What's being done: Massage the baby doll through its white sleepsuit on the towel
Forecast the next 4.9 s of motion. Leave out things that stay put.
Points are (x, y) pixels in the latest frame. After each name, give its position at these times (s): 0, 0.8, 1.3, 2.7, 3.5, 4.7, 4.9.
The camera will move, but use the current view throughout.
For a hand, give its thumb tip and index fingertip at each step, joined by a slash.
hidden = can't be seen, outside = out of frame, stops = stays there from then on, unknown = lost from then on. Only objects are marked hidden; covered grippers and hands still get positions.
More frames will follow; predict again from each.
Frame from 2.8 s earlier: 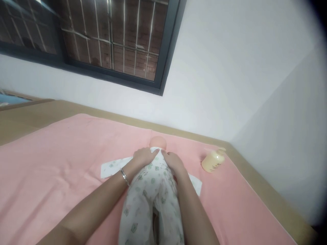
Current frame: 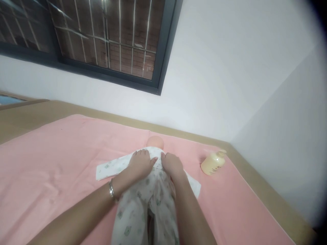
baby doll in white patterned sleepsuit: (153, 179) (149, 181) (151, 182) (150, 180) (149, 179) (146, 182) (147, 181)
left hand: (156, 157)/(149, 157) (150, 150)/(144, 156) (155, 159)/(150, 157) (152, 150)/(148, 157) (152, 150)/(148, 159) (155, 197)/(160, 190) (154, 198)/(161, 189)
right hand: (163, 153)/(164, 159) (155, 157)/(159, 163) (158, 155)/(161, 160) (159, 150)/(160, 156) (158, 150)/(159, 156) (149, 166)/(144, 152) (148, 168)/(143, 154)

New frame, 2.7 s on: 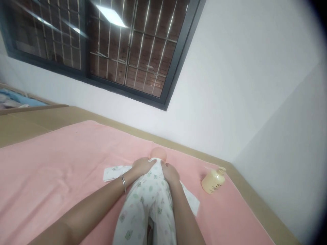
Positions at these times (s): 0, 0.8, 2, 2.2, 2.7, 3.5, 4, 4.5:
left hand: (157, 159)/(152, 166) (157, 159)/(152, 168) (158, 204)/(163, 198) (157, 204)/(164, 197) (158, 204)/(164, 195) (158, 204)/(165, 196) (157, 204)/(163, 200) (158, 204)/(162, 201)
right hand: (163, 160)/(163, 167) (162, 160)/(163, 167) (154, 173)/(151, 160) (153, 175)/(149, 162) (151, 171)/(148, 161) (152, 175)/(148, 164) (152, 175)/(150, 163) (154, 174)/(152, 162)

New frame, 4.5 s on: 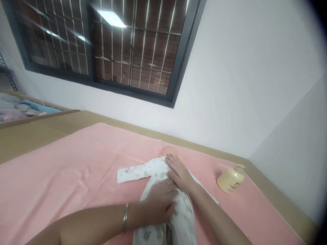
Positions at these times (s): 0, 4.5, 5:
baby doll in white patterned sleepsuit: (167, 190) (164, 182) (164, 182)

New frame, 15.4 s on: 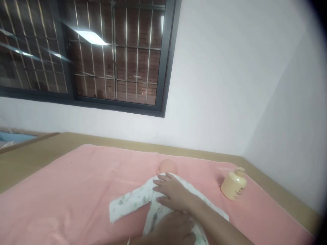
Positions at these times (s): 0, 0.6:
right hand: (158, 201)/(152, 190) (160, 201)/(151, 205)

